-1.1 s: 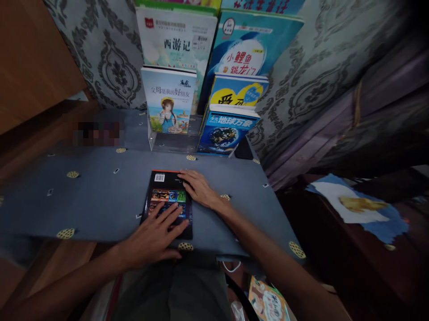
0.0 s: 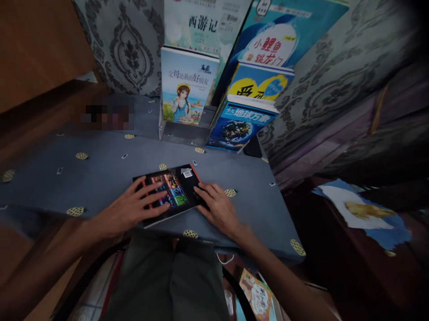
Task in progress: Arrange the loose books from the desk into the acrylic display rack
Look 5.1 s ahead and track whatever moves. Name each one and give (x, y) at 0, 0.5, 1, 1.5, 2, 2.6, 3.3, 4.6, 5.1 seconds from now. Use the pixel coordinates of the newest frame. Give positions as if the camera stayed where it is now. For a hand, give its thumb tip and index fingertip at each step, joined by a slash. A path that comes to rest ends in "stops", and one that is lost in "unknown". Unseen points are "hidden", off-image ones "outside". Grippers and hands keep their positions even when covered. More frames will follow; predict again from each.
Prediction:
red and black landmarks book (名胜典故): (169, 194) (167, 182) (167, 182) (167, 182) (168, 182) (167, 182) (167, 182) (173, 153) (173, 175)
left hand: (146, 207)/(168, 208) (144, 208)/(153, 192) (144, 204)/(153, 192) (150, 195)/(157, 186) (158, 183)/(162, 174) (157, 186)/(159, 173) (152, 202)/(166, 183) (155, 136)/(152, 132) (157, 154)/(158, 150)
right hand: (196, 203)/(190, 188) (154, 181)/(148, 176) (151, 178)/(147, 168) (187, 172)/(178, 166) (184, 176)/(178, 168) (188, 207)/(182, 196) (179, 206)/(176, 189) unknown

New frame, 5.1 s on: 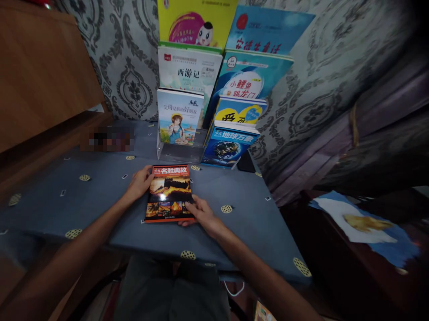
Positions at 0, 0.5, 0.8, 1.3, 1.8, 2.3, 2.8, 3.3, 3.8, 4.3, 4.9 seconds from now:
red and black landmarks book (名胜典故): (170, 193) (170, 195) (171, 195) (171, 195) (171, 194) (171, 195) (169, 195) (168, 195) (169, 190) (172, 150) (174, 153)
left hand: (155, 174)/(156, 169) (159, 178)/(162, 174) (158, 180)/(162, 174) (162, 179)/(165, 174) (181, 196)/(191, 193) (180, 224)/(195, 224) (168, 199)/(176, 196) (157, 185)/(153, 172) unknown
right hand: (181, 201)/(181, 201) (179, 190)/(173, 184) (165, 186)/(160, 177) (190, 177)/(182, 171) (188, 178)/(181, 172) (184, 181)/(181, 172) (176, 208)/(176, 192) (176, 210)/(176, 194) (183, 202)/(183, 184) (192, 156)/(187, 147) (191, 162)/(183, 159)

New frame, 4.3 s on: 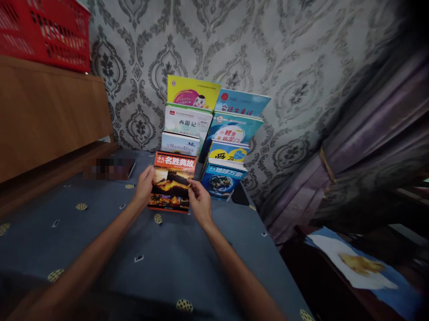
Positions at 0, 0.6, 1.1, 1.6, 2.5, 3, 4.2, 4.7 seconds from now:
red and black landmarks book (名胜典故): (172, 183) (173, 185) (180, 164) (187, 150) (179, 159) (177, 162) (177, 170) (176, 170)
left hand: (157, 168)/(160, 171) (157, 176)/(155, 182) (157, 159)/(161, 161) (164, 147)/(166, 146) (160, 155)/(162, 158) (159, 158)/(160, 161) (161, 163)/(162, 163) (162, 161)/(162, 162)
right hand: (190, 189)/(185, 180) (188, 195)/(181, 191) (196, 176)/(188, 175) (202, 157)/(196, 157) (192, 167)/(186, 166) (191, 170)/(184, 169) (190, 174)/(184, 175) (191, 172)/(187, 172)

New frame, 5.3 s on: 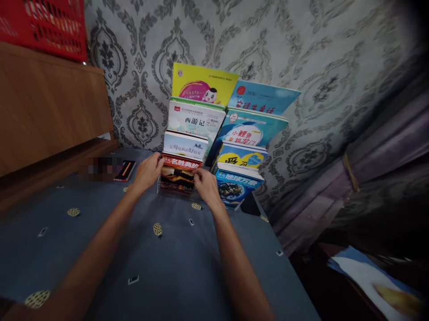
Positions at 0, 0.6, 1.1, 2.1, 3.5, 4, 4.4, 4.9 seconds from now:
red and black landmarks book (名胜典故): (179, 175) (179, 174) (180, 177) (179, 175) (178, 178) (177, 183) stops
orange and black lion book (动物王国): (115, 169) (115, 169) (111, 170) (115, 181) (150, 227) (167, 234) (165, 233) (163, 236)
left hand: (163, 159)/(163, 161) (159, 156)/(161, 155) (140, 172)/(135, 168) (116, 199)/(127, 190) (137, 221)/(130, 209) (155, 221)/(156, 213) (153, 213)/(156, 211) (152, 212)/(157, 209)
right hand: (197, 175)/(190, 173) (194, 174)/(188, 172) (188, 175)/(183, 174) (185, 177)/(183, 167) (175, 183)/(172, 173) (171, 193)/(168, 181) (158, 223)/(153, 209) (183, 231)/(180, 219)

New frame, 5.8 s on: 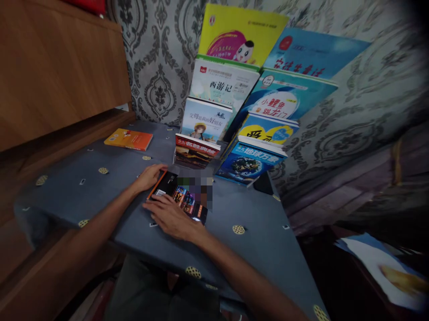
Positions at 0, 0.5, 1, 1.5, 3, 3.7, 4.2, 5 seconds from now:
orange and black lion book (动物王国): (178, 198) (180, 194) (179, 197) (179, 198) (182, 198) (186, 186) (198, 178) (186, 202)
left hand: (159, 172)/(168, 168) (164, 163)/(168, 165) (165, 166)/(167, 166) (167, 171)/(168, 169) (181, 220)/(190, 197) (181, 194)/(177, 197) (183, 164)/(174, 177) (171, 179)/(173, 179)
right hand: (152, 216)/(141, 208) (161, 190)/(152, 184) (184, 184)/(178, 177) (187, 195)/(185, 184) (198, 200)/(196, 190) (212, 192)/(202, 189) (212, 194)/(206, 197) (203, 202)/(204, 210)

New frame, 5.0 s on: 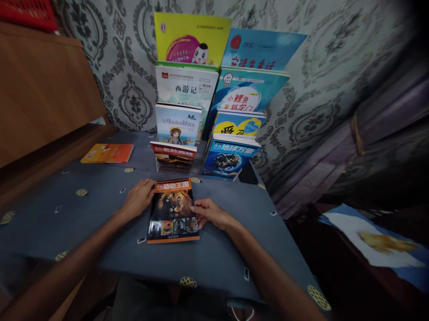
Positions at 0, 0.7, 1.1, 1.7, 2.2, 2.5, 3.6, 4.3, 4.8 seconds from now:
orange and black lion book (动物王国): (173, 210) (173, 211) (173, 211) (161, 218) (156, 215) (157, 215) (162, 207) stops
left hand: (154, 188)/(158, 187) (154, 192)/(158, 186) (156, 191)/(158, 186) (170, 193)/(171, 191) (185, 202)/(182, 198) (187, 204)/(181, 200) (164, 234)/(169, 212) (163, 239)/(169, 227) (161, 228)/(168, 215)
right hand: (188, 207)/(192, 214) (164, 196)/(158, 187) (185, 189)/(180, 184) (196, 194)/(190, 189) (198, 191)/(193, 185) (198, 191)/(192, 184) (186, 202)/(177, 196) (175, 213)/(169, 208) (164, 245)/(163, 205)

